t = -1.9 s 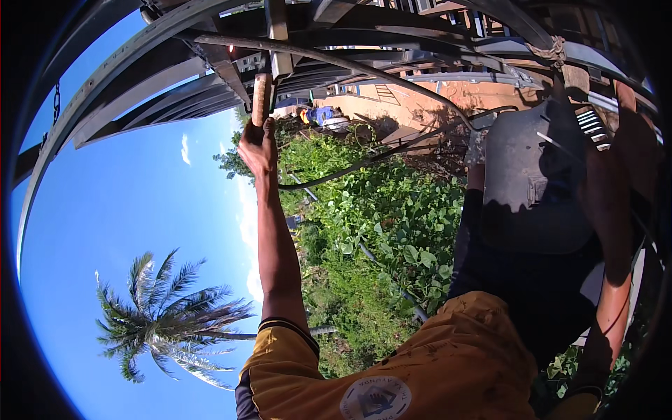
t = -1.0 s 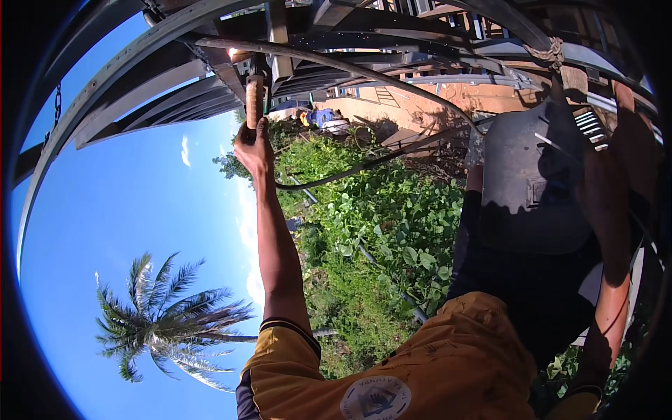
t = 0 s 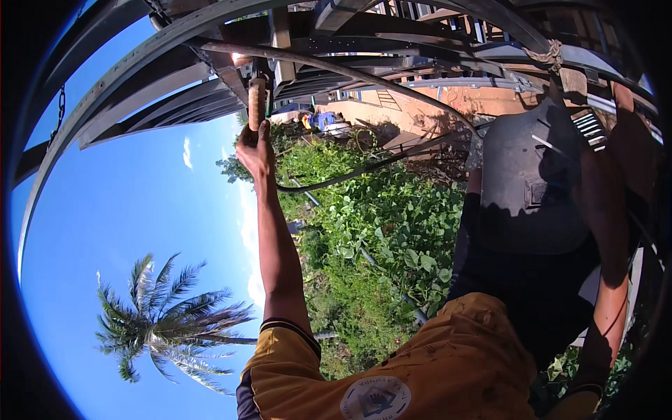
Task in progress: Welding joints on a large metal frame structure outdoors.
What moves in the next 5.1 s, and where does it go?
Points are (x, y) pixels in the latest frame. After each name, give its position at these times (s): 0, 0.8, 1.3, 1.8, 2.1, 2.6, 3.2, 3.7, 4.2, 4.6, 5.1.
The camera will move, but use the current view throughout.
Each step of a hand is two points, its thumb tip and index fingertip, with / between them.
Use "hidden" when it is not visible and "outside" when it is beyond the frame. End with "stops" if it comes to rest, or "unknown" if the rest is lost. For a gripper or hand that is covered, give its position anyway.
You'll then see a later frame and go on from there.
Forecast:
left hand: (265, 122)/(254, 125) (262, 124)/(251, 127) (261, 123)/(253, 128) (258, 122)/(252, 128) (258, 122)/(252, 128) (264, 123)/(253, 122) (259, 125)/(248, 129) (259, 123)/(249, 123) (254, 124)/(247, 128) stops

